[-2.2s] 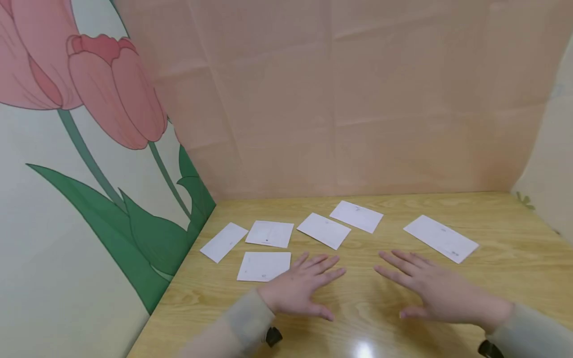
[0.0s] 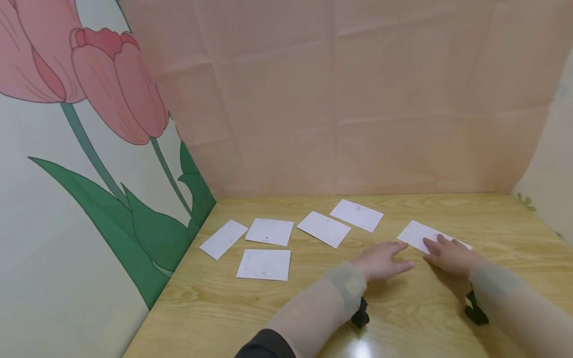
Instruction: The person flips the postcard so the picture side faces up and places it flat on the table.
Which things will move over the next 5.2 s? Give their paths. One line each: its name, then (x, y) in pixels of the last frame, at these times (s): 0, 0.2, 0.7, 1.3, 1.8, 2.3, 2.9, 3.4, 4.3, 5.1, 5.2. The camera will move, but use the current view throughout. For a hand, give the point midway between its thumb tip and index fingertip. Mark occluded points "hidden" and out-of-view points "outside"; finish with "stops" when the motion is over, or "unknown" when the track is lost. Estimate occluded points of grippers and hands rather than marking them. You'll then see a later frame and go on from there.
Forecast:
red postcard with white back: (433, 241) (429, 246) (415, 257) (394, 269) (373, 274) (358, 278) (355, 284) stops
left hand: (423, 255) (421, 257) (413, 267) (397, 273) (373, 276) (359, 280) (355, 287) (354, 289) (348, 280) (341, 280) (341, 280)
right hand: (435, 248) (432, 256) (418, 270) (400, 287) (380, 290) (368, 292) (370, 290) (379, 284) stops

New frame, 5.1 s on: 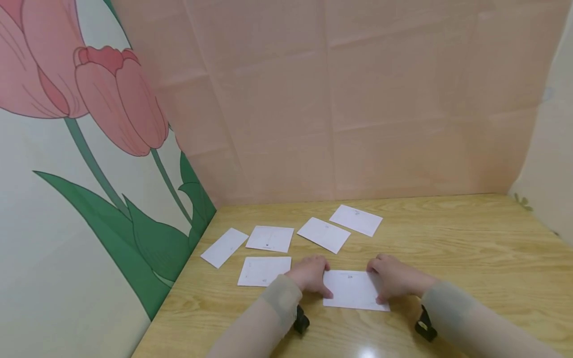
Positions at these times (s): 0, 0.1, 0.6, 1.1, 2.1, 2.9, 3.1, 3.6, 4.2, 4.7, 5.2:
red postcard with white back: (355, 289) (354, 290) (354, 289) (354, 288) (351, 265) (355, 259) (353, 258) (353, 255) (352, 255) (354, 264) (356, 280)
left hand: (341, 284) (341, 284) (341, 284) (343, 281) (346, 258) (351, 268) (349, 270) (346, 269) (332, 240) (337, 255) (341, 271)
right hand: (382, 288) (382, 287) (383, 283) (383, 284) (376, 256) (386, 242) (382, 246) (382, 244) (381, 243) (379, 254) (380, 273)

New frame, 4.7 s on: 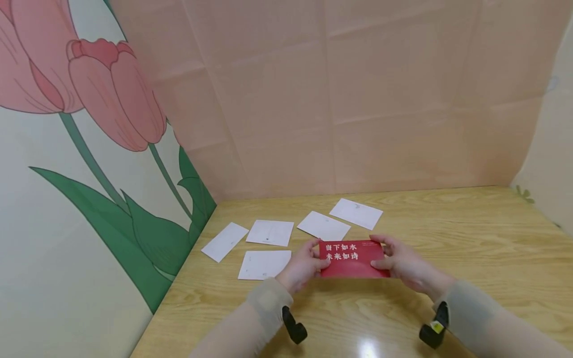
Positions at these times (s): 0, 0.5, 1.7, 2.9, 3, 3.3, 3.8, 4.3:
red postcard with white back: (354, 259) (356, 274) (357, 277) (384, 266) (392, 264) (409, 257) (428, 244) (445, 231)
left hand: (337, 249) (341, 265) (342, 268) stops
right hand: (379, 248) (380, 267) (375, 275) (380, 292) (387, 289) (404, 279) (426, 263) (443, 249)

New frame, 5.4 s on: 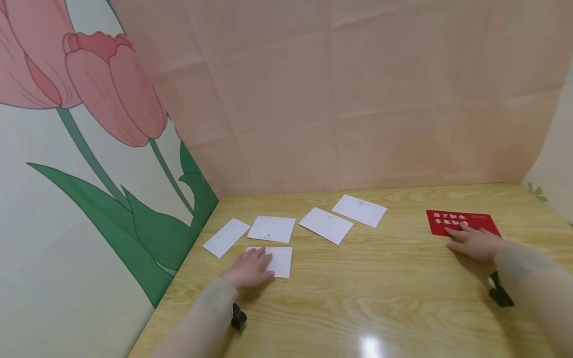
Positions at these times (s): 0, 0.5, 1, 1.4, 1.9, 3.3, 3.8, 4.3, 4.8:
blue-bordered postcard with white back: (267, 262) (285, 273) (315, 281) (331, 282) (344, 286) (354, 290) stops
left hand: (285, 265) (304, 285) (335, 294) (352, 296) (368, 300) (347, 285) (343, 284) stops
right hand: (459, 240) (459, 239) (457, 239) (437, 234) (394, 259) (380, 284) stops

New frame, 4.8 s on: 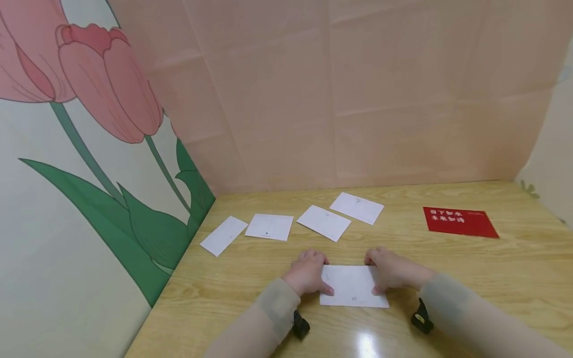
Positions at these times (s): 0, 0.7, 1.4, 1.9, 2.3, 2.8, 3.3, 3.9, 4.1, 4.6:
blue-bordered postcard with white back: (353, 285) (353, 284) (349, 268) (347, 253) (344, 245) (346, 244) (349, 245) (348, 260) (351, 265) (357, 275)
left hand: (341, 280) (342, 278) (336, 261) (335, 256) (329, 252) (330, 253) (321, 240) (331, 246) (336, 259) (345, 283)
right hand: (379, 280) (379, 279) (380, 256) (379, 250) (385, 229) (383, 234) (384, 236) (379, 244) (380, 246) (374, 249)

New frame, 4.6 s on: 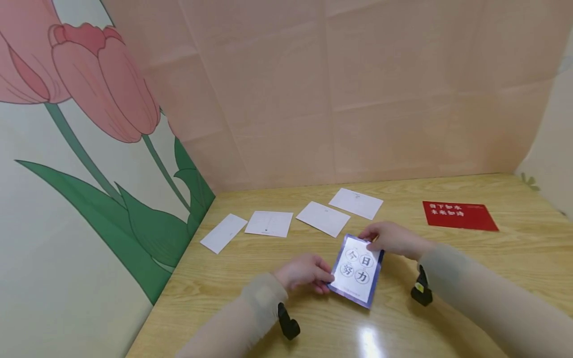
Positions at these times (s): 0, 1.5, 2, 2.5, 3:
blue-bordered postcard with white back: (356, 271) (352, 278) (351, 279) (359, 275) (391, 266)
left hand: (344, 279) (356, 289) (356, 288) (353, 287) (348, 285)
right hand: (373, 245) (353, 249) (358, 295) (368, 305) (402, 293)

